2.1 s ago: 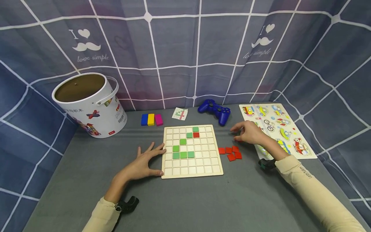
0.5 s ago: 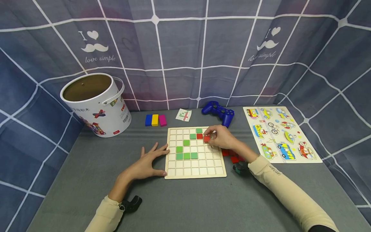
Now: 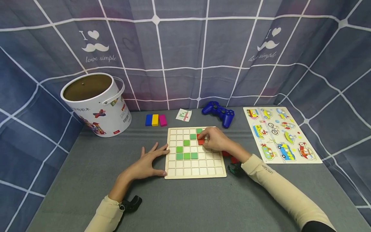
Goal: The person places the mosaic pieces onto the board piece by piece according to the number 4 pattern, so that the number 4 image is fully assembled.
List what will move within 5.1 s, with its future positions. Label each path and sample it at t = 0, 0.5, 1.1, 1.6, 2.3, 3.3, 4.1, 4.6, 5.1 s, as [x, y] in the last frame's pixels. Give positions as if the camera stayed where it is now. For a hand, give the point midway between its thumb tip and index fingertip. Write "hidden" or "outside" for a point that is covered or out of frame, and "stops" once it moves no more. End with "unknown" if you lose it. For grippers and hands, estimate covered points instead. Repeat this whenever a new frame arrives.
red square mosaic tile: [225, 154] [225, 154] [225, 154] [225, 149] [202, 149] stops
right hand: [200, 143] [204, 140] [226, 151] [224, 151] [201, 150] [208, 149] [229, 152] [226, 152] [228, 159]

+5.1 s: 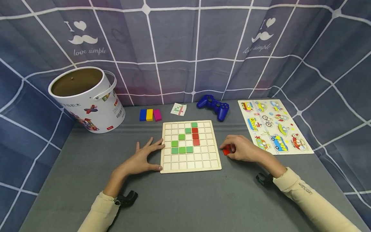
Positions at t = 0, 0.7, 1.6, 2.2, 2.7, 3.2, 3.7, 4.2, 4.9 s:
red square mosaic tile: [226, 151] [227, 152] [198, 146] stops
right hand: [223, 153] [226, 154] [197, 148] [196, 151] [196, 151] [199, 149] [232, 146] [233, 145] [225, 143]

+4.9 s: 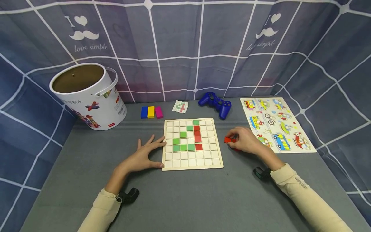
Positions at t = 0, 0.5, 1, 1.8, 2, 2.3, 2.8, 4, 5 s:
red square mosaic tile: [228, 140] [209, 149] [200, 155] stops
red square mosaic tile: [238, 149] [238, 149] [238, 149] [238, 149] [238, 148] [238, 148] [233, 151] [200, 162] [200, 162]
right hand: [227, 141] [207, 151] [198, 156] [234, 144] [239, 149] [239, 149] [234, 152] [201, 162] [231, 142]

